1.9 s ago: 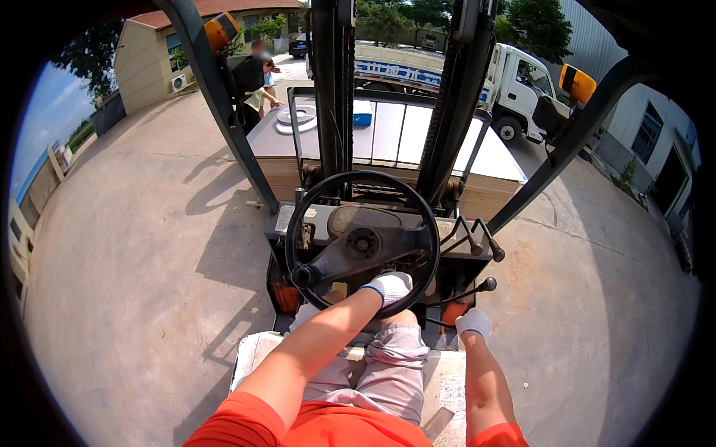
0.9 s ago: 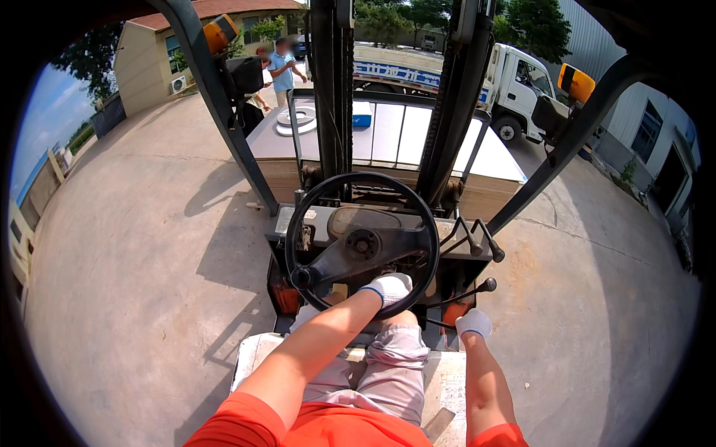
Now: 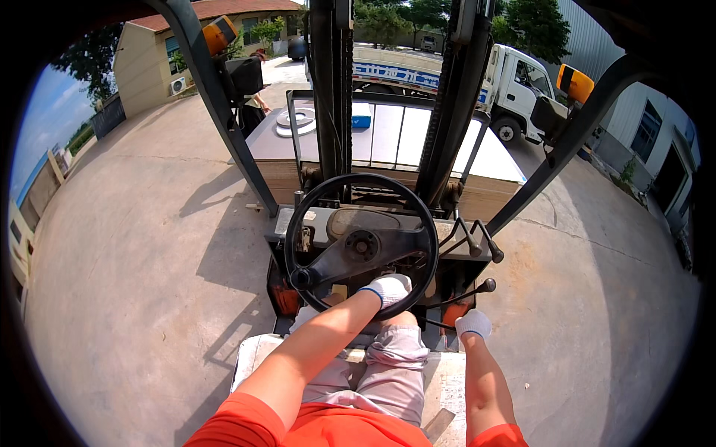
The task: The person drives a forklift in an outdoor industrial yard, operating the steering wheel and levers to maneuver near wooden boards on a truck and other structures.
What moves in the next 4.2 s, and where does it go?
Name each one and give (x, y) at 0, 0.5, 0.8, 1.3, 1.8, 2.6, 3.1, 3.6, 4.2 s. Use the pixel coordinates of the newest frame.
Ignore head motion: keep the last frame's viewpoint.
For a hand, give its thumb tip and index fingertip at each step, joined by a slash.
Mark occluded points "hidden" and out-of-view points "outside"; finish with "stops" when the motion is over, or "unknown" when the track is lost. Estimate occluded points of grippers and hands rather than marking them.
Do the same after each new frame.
black gear shift lever: (449, 326) (448, 326) (448, 326) (448, 326) (449, 326) (453, 333) (447, 338) (441, 343) (442, 345)
orange and black forklift: (370, 221) (370, 221) (370, 221) (370, 221) (370, 221) (370, 221) (370, 221) (370, 223) (390, 226)
left hand: (405, 299)/(403, 299) (404, 299)/(402, 299) (404, 299)/(403, 299) (405, 299)/(402, 299) (407, 298)/(404, 297) (418, 294)/(409, 292) (416, 289)/(412, 285) (343, 259)/(330, 256) (430, 290)/(419, 293)
right hand: (462, 320)/(467, 322) (462, 320)/(466, 322) (462, 320)/(466, 322) (461, 319)/(466, 322) (461, 321)/(465, 321) (458, 329)/(469, 328) (453, 342)/(466, 345) (453, 345)/(458, 347) (454, 347)/(453, 349)

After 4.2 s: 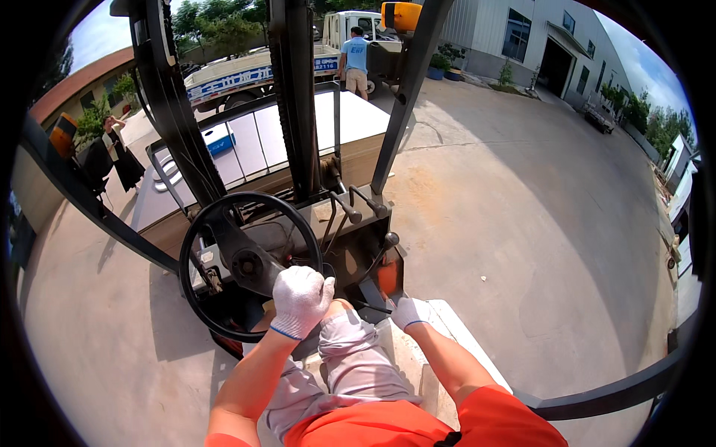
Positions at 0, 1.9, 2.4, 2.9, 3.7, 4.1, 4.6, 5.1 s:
black steering wheel: (249, 265) (199, 293) (190, 292) (188, 290) (178, 286) (184, 270) (182, 268) (171, 279)
black gear shift lever: (384, 311) (319, 337) (299, 342) (278, 341) (259, 336) (248, 325) (240, 315) (246, 313)
orange and black forklift: (274, 232) (228, 257) (217, 260) (212, 261) (208, 259) (229, 238) (219, 244) (211, 248)
left hand: (324, 277)/(315, 285) (227, 334)/(224, 331) (211, 333)/(209, 331) (202, 328)/(200, 328) (184, 321)/(180, 321) (155, 277)/(154, 273) (165, 244)/(167, 240) (159, 299)/(157, 300)
right hand: (395, 307)/(396, 310) (326, 343)/(337, 343) (304, 348)/(314, 349) (280, 347)/(295, 344) (263, 335)/(278, 334) (245, 318)/(253, 321) (239, 308)/(243, 307) (243, 307)/(251, 309)

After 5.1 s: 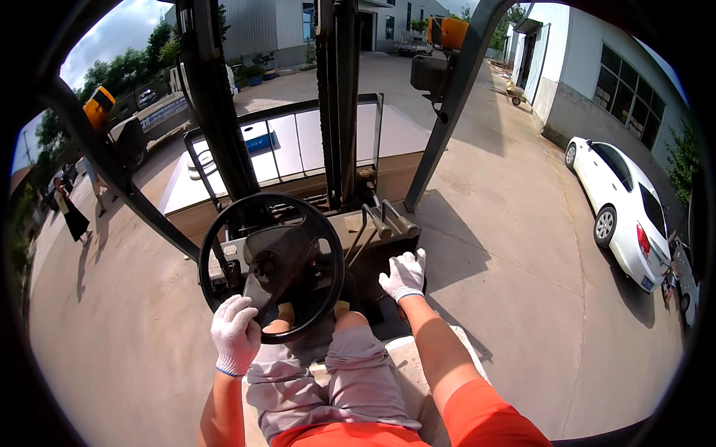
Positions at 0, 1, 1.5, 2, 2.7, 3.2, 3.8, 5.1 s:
black steering wheel: (270, 268) (263, 250) (250, 244) (234, 234) (219, 224) (224, 222) (228, 217) (223, 216)
black gear shift lever: (388, 282) (382, 277) (366, 278) (350, 275) (331, 272) (324, 266) stops
orange and black forklift: (296, 238) (266, 229) (250, 228) (238, 219) (227, 208) (232, 204) (241, 200) (233, 199)
left hand: (248, 319)/(252, 312) (335, 286)/(336, 275) (310, 280)/(310, 268) (281, 267)/(280, 255) (257, 248)/(257, 237) (264, 190)/(265, 186) (223, 170)/(225, 168) (195, 230)/(195, 225)
right hand: (383, 274)/(394, 267) (383, 261)/(394, 260) (369, 262)/(378, 263) (356, 256)/(364, 259) (337, 253)/(343, 255) (329, 248)/(337, 252) stops

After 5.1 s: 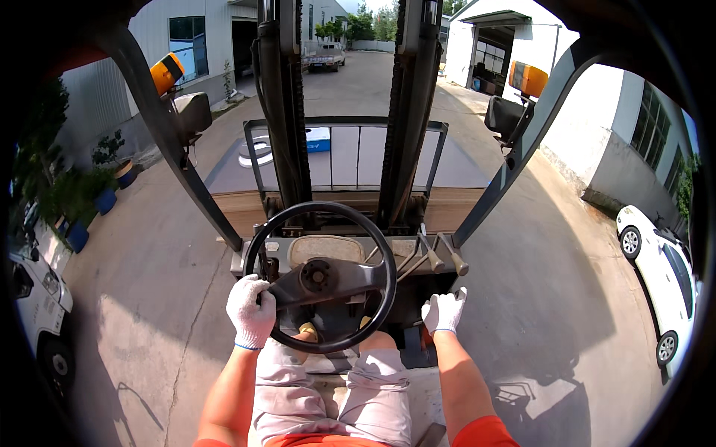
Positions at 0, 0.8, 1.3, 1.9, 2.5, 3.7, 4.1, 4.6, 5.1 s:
black steering wheel: (319, 276) (341, 259) (363, 238) (371, 222) (382, 203) (384, 183) (379, 180) (377, 170) (380, 158)
black gear shift lever: (421, 320) (430, 307) (436, 290) (437, 280) (436, 265) (435, 238) (432, 229) (428, 218) (425, 204)
orange and black forklift: (338, 250) (358, 234) (372, 215) (377, 201) (383, 188) (383, 170) (378, 168) (378, 158) (379, 148)
left hand: (262, 292)/(265, 286) (289, 283)/(293, 276) (320, 261)/(323, 254) (342, 255)/(346, 250) (403, 245)/(406, 240) (360, 149)/(360, 147) (396, 144)/(393, 142) (394, 136)/(392, 137) (389, 127)/(386, 129)
right hand: (431, 302)/(435, 306) (440, 286)/(444, 290) (445, 271)/(449, 275) (447, 260)/(450, 265) (445, 247)/(448, 252) (442, 223)/(445, 228) (440, 214)/(442, 219) (435, 205)/(438, 210) (432, 192)/(434, 196)

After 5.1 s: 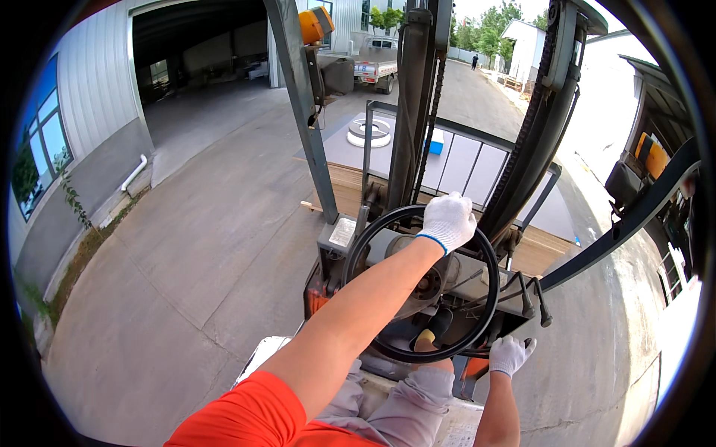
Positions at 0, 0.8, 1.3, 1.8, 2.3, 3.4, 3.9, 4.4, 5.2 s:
black steering wheel: (422, 282) (429, 230) (428, 202) (439, 182) (447, 156) (444, 117) (446, 112) (451, 108) (452, 106)
black gear shift lever: (483, 353) (485, 311) (482, 289) (477, 338) (477, 338) (477, 338) (477, 338) (477, 338) hidden
black hydraulic control lever: (525, 295) (525, 295) (525, 295) (514, 211) (507, 192) (485, 143) (483, 133) (482, 127) (477, 114)
orange and black forklift: (430, 257) (441, 210) (441, 187) (450, 171) (455, 148) (450, 114) (452, 109) (455, 106) (456, 104)
left hand: (470, 214)/(462, 214) (401, 182)/(397, 184) (390, 212)/(389, 209) (424, 217)/(424, 211) (435, 181)/(435, 176) (435, 128)/(435, 125) (439, 119)/(440, 117) (445, 114)/(445, 112) (446, 110)/(446, 108)
right hand: (504, 339)/(504, 346) (504, 297)/(504, 305) (497, 274)/(500, 279) (511, 215)/(521, 211) (506, 197)/(515, 199) (484, 145)/(490, 147) (482, 135)/(487, 137) (482, 129)/(487, 130) (474, 121)/(475, 116)

